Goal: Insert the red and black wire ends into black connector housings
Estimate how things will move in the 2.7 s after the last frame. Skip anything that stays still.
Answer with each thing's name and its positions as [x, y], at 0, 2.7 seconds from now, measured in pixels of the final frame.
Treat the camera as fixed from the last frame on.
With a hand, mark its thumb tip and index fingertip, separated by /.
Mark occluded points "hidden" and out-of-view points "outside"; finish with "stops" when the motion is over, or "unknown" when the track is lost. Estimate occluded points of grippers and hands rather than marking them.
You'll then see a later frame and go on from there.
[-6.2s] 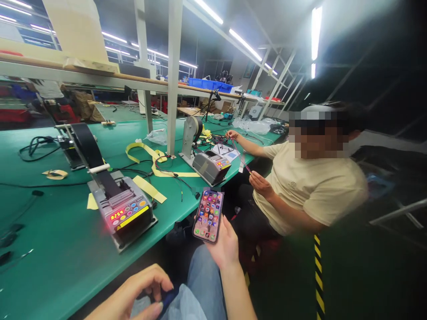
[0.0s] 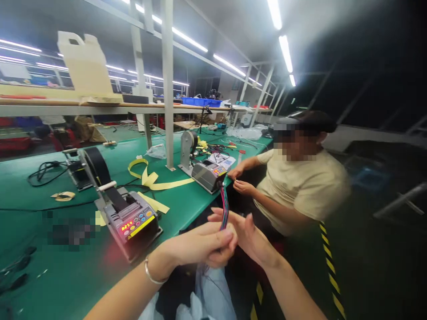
red and black wire harness: [225, 208] [252, 180]
left hand: [237, 234]/[228, 249] [214, 240]/[216, 235]
right hand: [248, 215]/[214, 216] [312, 92]/[315, 97]

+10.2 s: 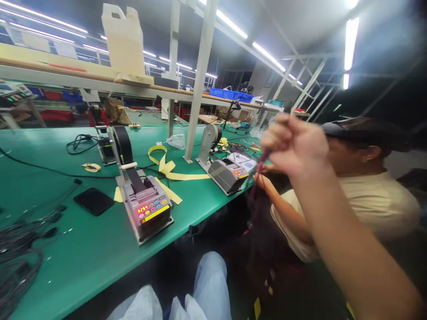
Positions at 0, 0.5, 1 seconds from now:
red and black wire harness: [256, 185] [178, 178] [179, 187]
right hand: [294, 113]/[294, 119] [197, 166]/[193, 169] [192, 201]/[200, 192]

